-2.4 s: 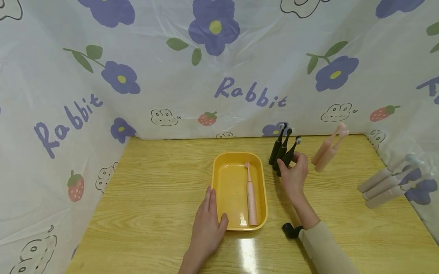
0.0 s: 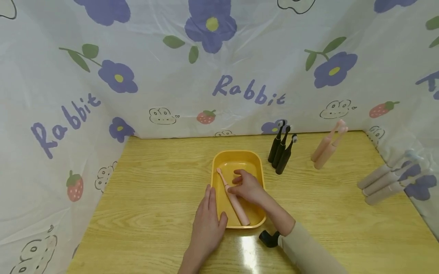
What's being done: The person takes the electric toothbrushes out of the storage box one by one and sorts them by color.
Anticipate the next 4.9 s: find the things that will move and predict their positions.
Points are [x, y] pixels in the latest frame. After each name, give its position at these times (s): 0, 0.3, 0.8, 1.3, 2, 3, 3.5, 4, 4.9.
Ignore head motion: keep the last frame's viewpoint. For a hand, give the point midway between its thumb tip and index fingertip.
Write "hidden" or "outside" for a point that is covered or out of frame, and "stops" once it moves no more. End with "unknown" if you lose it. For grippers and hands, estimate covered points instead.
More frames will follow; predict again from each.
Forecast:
pink electric toothbrush: [234, 200] [234, 200] [234, 200] [234, 199] [248, 174] [333, 160] [339, 165] [339, 160] [335, 157]
right hand: [225, 179] [222, 181] [220, 186] [219, 190] [236, 165] [320, 154] [329, 156] [330, 152] [327, 150]

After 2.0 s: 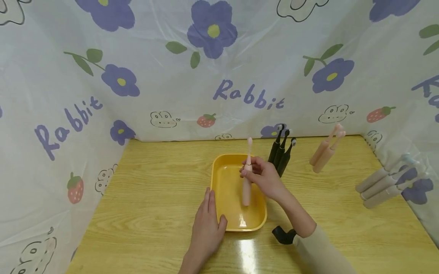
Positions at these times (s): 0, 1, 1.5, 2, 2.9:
pink electric toothbrush: [248, 177] [331, 163] [337, 168] [337, 163] [334, 160]
right hand: [236, 168] [319, 157] [328, 159] [328, 155] [326, 153]

